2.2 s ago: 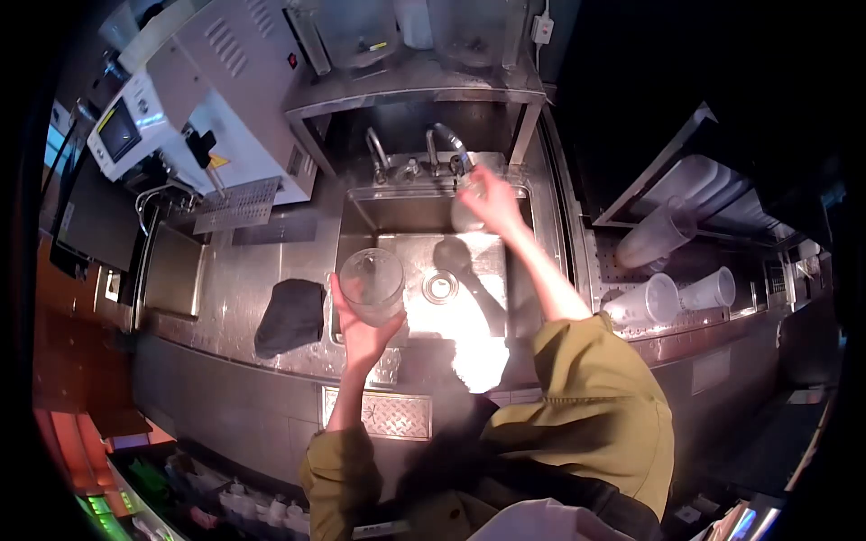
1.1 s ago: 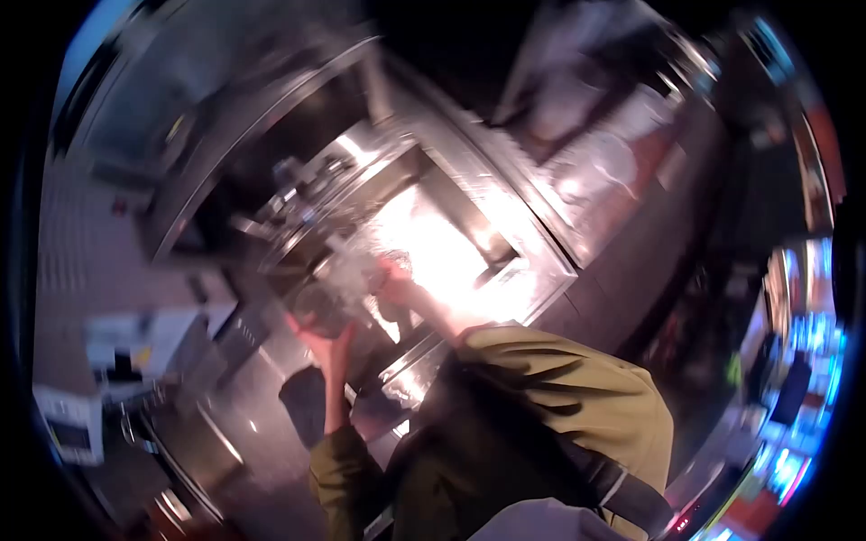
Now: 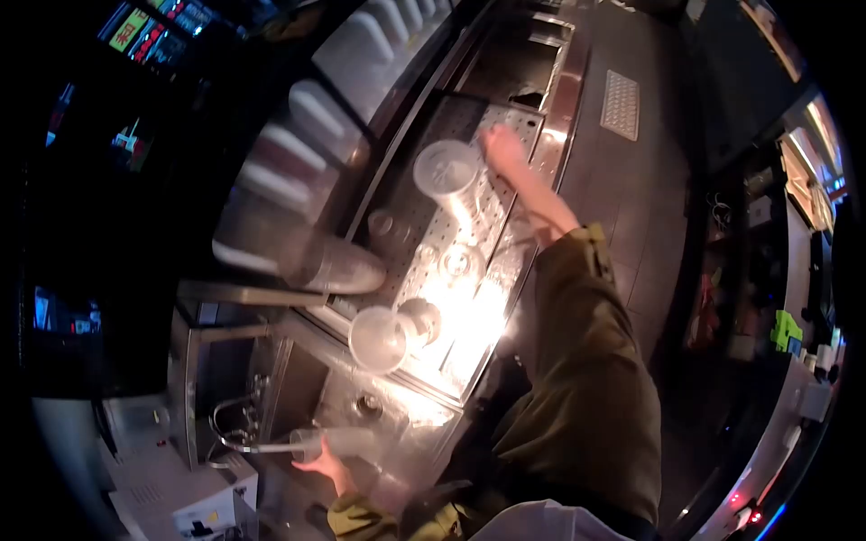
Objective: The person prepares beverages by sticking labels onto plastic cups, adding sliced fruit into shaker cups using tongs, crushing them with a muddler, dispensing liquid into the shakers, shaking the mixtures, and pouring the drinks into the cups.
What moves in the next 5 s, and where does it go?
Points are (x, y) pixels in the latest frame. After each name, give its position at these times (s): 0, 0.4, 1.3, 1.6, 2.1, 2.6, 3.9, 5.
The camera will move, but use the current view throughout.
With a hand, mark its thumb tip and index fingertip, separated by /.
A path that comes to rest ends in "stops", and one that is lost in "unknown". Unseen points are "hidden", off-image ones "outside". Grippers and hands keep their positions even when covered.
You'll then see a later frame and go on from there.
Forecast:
clear plastic shaker cup: (332, 444) (311, 437) (337, 447) (320, 453) (345, 466) (471, 444) (622, 136) (538, 32)
metal ice scoop: hidden hidden hidden hidden hidden hidden (490, 118) (517, 3)
left hand: (322, 438)/(291, 459) (318, 437)/(285, 450) (309, 459)/(320, 448) (314, 461)/(329, 444) (340, 484)/(341, 457) (485, 471)/(459, 464) (620, 114)/(641, 167) (559, 42)/(519, 15)
right hand: (486, 149)/(487, 130) (400, 416)/(395, 393) (247, 414)/(258, 396) (384, 422)/(387, 396) (544, 310)/(546, 286) (534, 73)/(529, 74) (487, 112)/(483, 110) outside

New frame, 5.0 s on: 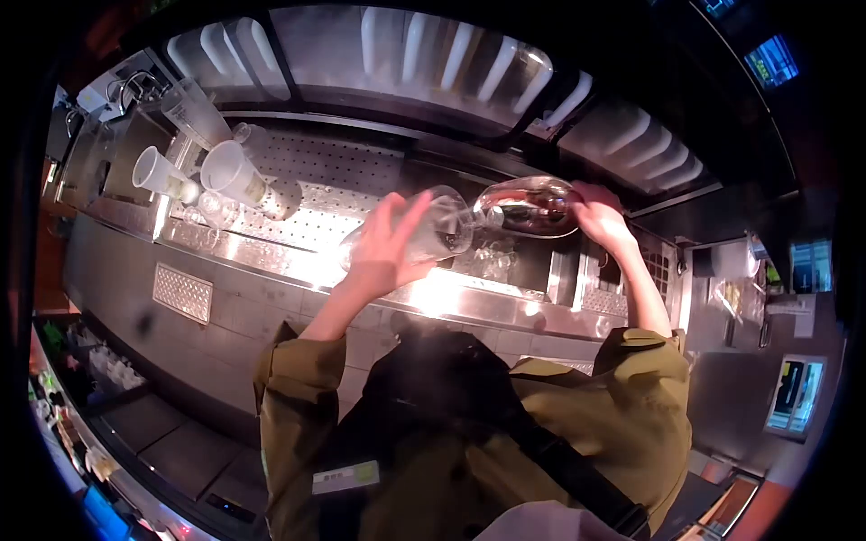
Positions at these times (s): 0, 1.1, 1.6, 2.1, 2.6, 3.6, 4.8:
clear plastic shaker cup: (413, 230) (701, 404) (740, 348) (753, 335) (754, 335) (753, 324) (763, 335)
lime slices: hidden hidden hidden hidden hidden (750, 297) (762, 330)
left hand: (427, 267)/(426, 194) (702, 412)/(713, 376) (741, 350)/(743, 326) (759, 340)/(747, 316) (759, 340)/(748, 319) (753, 336)/(752, 308) (758, 342)/(767, 327)
right hand: (569, 198)/(572, 200) (690, 397)/(689, 392) (748, 330)/(750, 329) (743, 301)/(746, 294) (741, 292)/(740, 290) (756, 302)/(757, 297) (737, 305)/(739, 298)

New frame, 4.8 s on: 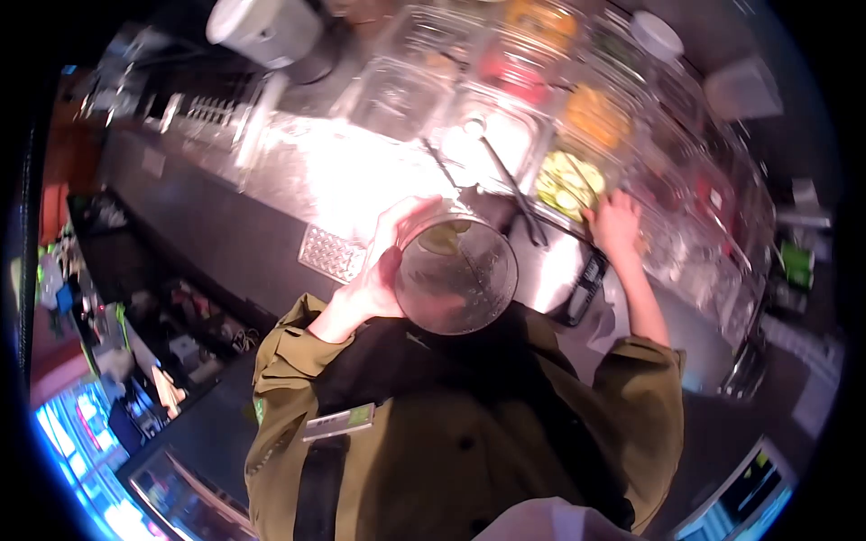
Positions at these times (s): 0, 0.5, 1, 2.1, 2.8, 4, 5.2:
clear plastic shaker cup: (453, 270) (150, 202) (182, 138) (165, 142) stops
long translucent white muddler: (261, 122) (261, 110) (144, 71) (115, 144) (127, 135) (142, 139) (126, 141)
lime slices: (441, 239) (164, 198) (181, 143) hidden hidden hidden hidden
left hand: (459, 302)/(426, 218) (162, 212)/(125, 213) (188, 167)/(173, 121) (168, 152)/(171, 125) stops
right hand: (586, 213)/(601, 198) (253, 157)/(235, 151) (79, 105)/(79, 74) (72, 173)/(72, 130) (58, 192)/(63, 141) (52, 207)/(69, 145) (55, 188)/(64, 144)

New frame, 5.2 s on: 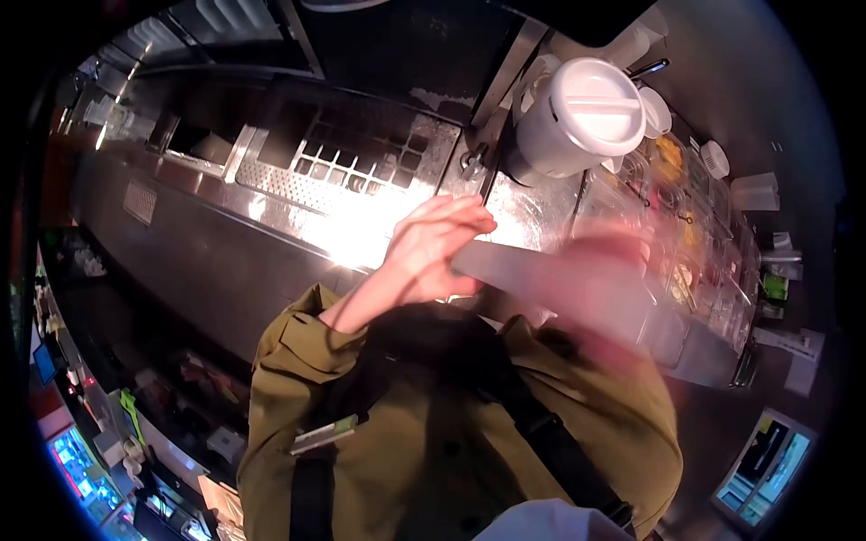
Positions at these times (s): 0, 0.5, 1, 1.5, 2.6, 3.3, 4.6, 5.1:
clear plastic shaker cup: (453, 254) (461, 263) (464, 258) (456, 252) hidden hidden (405, 242) (322, 94)
long translucent white muddler: (568, 291) (615, 311) (610, 293) (528, 235) (483, 245) (522, 251) (511, 195) (481, 205)
lime slices: hidden hidden hidden hidden hidden hidden (410, 245) (310, 148)
left hand: (478, 275)/(487, 231) (479, 277)/(492, 230) (479, 273)/(490, 227) (473, 277)/(481, 233) (478, 270)/(482, 223) (476, 280)/(485, 230) (443, 264)/(380, 235) (343, 52)/outside
right hand: (736, 430)/(758, 357) (737, 409)/(754, 349) (729, 401)/(750, 350) (721, 396)/(746, 351) (478, 284)/(491, 240) (529, 298)/(548, 265) (500, 209)/(494, 190) (429, 210)/(412, 176)

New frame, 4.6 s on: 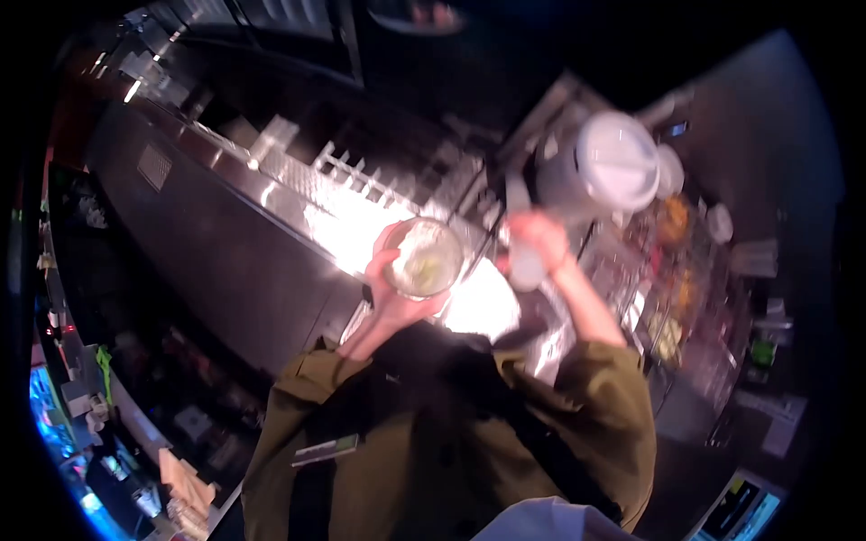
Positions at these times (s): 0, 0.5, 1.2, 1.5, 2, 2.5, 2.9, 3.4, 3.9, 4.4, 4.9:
clear plastic shaker cup: (421, 260) (392, 110) (407, 93) (406, 87) (411, 87) (415, 90) (418, 106) (418, 104) (414, 103) (418, 105) (410, 116)
long translucent white muddler: (522, 233) (476, 233) stops
lime slices: (425, 264) (347, 153) (347, 128) (342, 124) (353, 123) (364, 122) (380, 137) hidden hidden hidden hidden
left hand: (451, 287)/(400, 249) (398, 69)/(392, 4) (423, 71)/(418, 7) (419, 72)/(407, 3) (426, 71)/(416, 6) (428, 80)/(419, 10) (433, 101)/(399, 27) (430, 113)/(388, 42) (430, 118)/(385, 50) (420, 135)/(370, 62) (165, 153)/(146, 160)
right hand: (512, 244)/(510, 225) (446, 234)/(436, 199) unknown

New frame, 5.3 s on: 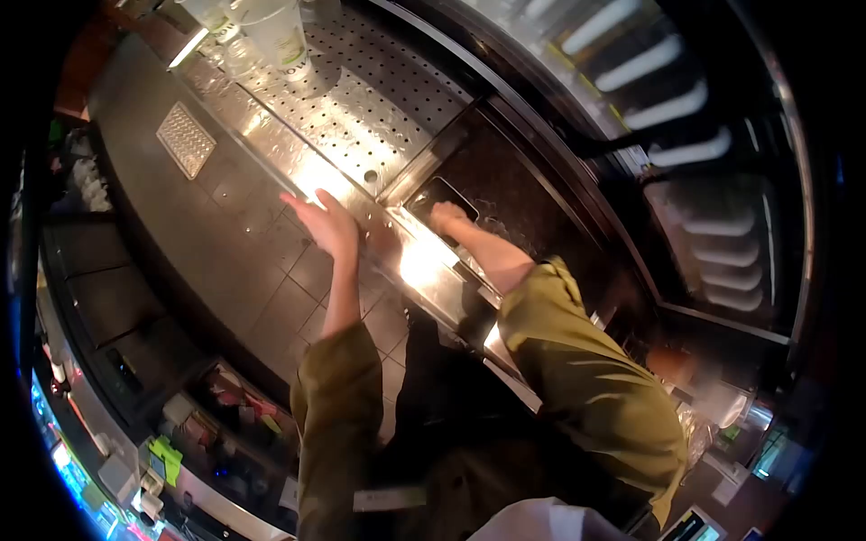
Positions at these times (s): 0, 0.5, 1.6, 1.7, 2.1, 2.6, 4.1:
clear plastic shaker cup: (683, 368) (683, 368) (683, 368) (683, 368) (685, 369) (684, 371) (656, 353)
metal ice scoop: hidden (515, 198) (618, 346) (631, 381) (655, 434) (708, 398) (704, 371)
left hand: (318, 189)/(286, 195) (314, 191)/(284, 190) (630, 265)/(622, 255) (681, 345)/(682, 322) (702, 404)/(729, 375) (693, 405)/(732, 378) (677, 405)/(717, 369)
right hand: (431, 217)/(436, 217) (529, 216)/(540, 220) (634, 375)/(627, 369) (641, 404)/(634, 400) (659, 450)/(653, 449) (713, 414)/(707, 412) (724, 391)/(719, 385)

